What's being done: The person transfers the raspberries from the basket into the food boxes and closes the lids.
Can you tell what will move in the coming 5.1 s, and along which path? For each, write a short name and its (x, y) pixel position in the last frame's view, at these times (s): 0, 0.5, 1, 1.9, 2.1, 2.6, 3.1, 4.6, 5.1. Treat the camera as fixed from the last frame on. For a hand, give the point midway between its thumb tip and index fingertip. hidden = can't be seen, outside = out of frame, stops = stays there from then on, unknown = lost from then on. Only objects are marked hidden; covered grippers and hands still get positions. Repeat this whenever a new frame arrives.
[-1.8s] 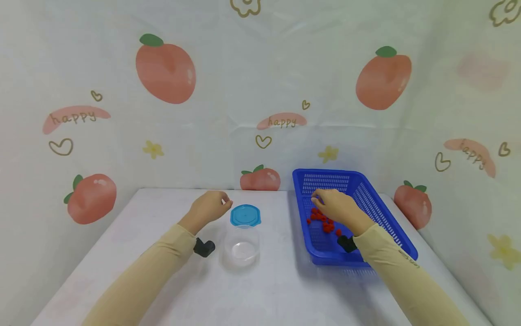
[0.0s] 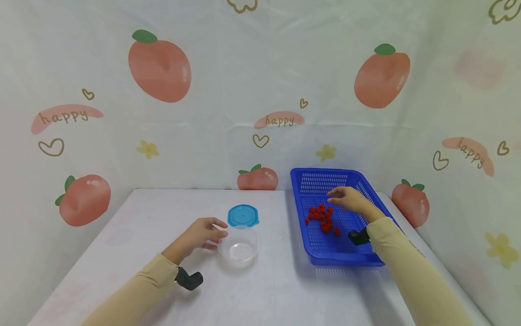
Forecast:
red raspberry: (337, 232) (337, 232) (337, 232) (337, 232) (337, 232) (336, 232) (336, 232) (329, 183) (305, 185)
right hand: (327, 200) (330, 214) (333, 224) (335, 231) (336, 233) (337, 235) (337, 235) (328, 186) (304, 186)

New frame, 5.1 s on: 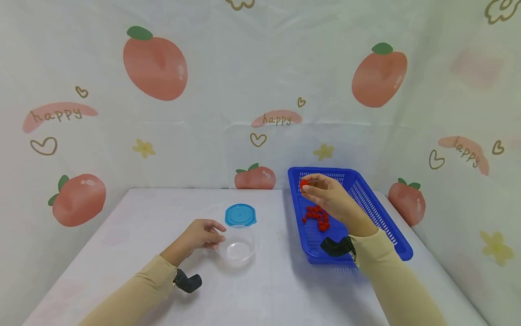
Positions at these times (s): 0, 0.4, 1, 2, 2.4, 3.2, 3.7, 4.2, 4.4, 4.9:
red raspberry: (303, 185) (278, 200) (255, 227) (250, 233) (250, 234) (241, 243) stops
right hand: (302, 185) (274, 200) (250, 227) (246, 235) (246, 236) (246, 237) (246, 235) (245, 233) (251, 234) (289, 204)

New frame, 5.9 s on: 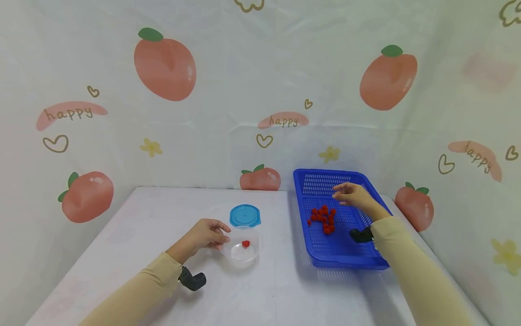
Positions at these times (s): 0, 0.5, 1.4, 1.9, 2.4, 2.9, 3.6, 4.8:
red raspberry: (331, 229) (331, 229) (331, 229) (332, 228) (331, 226) (330, 213) (329, 190) (296, 192)
right hand: (332, 194) (330, 213) (333, 231) (332, 231) (331, 230) (328, 217) (327, 191) (295, 194)

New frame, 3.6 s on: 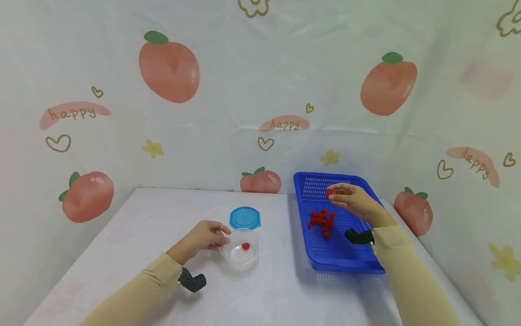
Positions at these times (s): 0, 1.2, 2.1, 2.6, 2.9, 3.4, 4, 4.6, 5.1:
red raspberry: (330, 193) (297, 195) (256, 235) (255, 239) stops
right hand: (328, 194) (296, 197) (252, 237) (250, 241) stops

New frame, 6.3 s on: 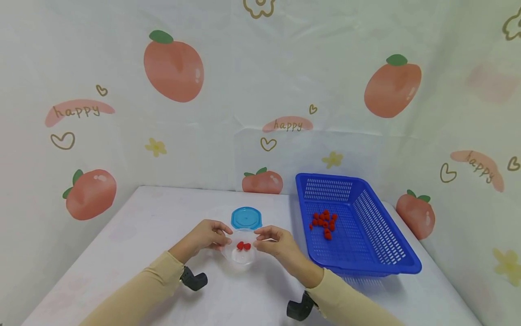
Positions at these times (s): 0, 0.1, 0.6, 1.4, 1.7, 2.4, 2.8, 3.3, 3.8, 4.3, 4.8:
red raspberry: hidden hidden hidden (331, 227) (331, 227) (331, 227) (331, 227) (331, 227) (331, 228) (333, 217) (328, 196)
right hand: (251, 240) (252, 239) (267, 218) (318, 176) (328, 184) (331, 214) (331, 225) (332, 230) (332, 233) (330, 218) (327, 198)

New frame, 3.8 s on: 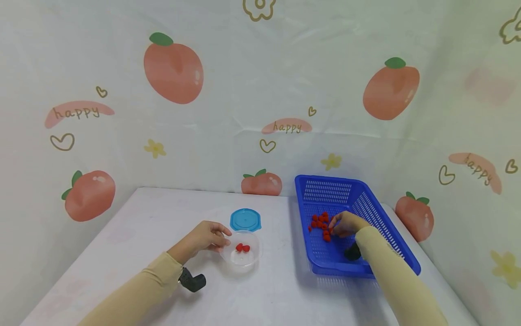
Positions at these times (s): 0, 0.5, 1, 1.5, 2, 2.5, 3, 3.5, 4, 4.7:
red raspberry: (331, 230) (332, 219) (327, 198) (320, 192) (299, 198) (268, 224) (256, 242) stops
right hand: (332, 235) (329, 220) (326, 199) (321, 192) (298, 198) (265, 225) (252, 245) stops

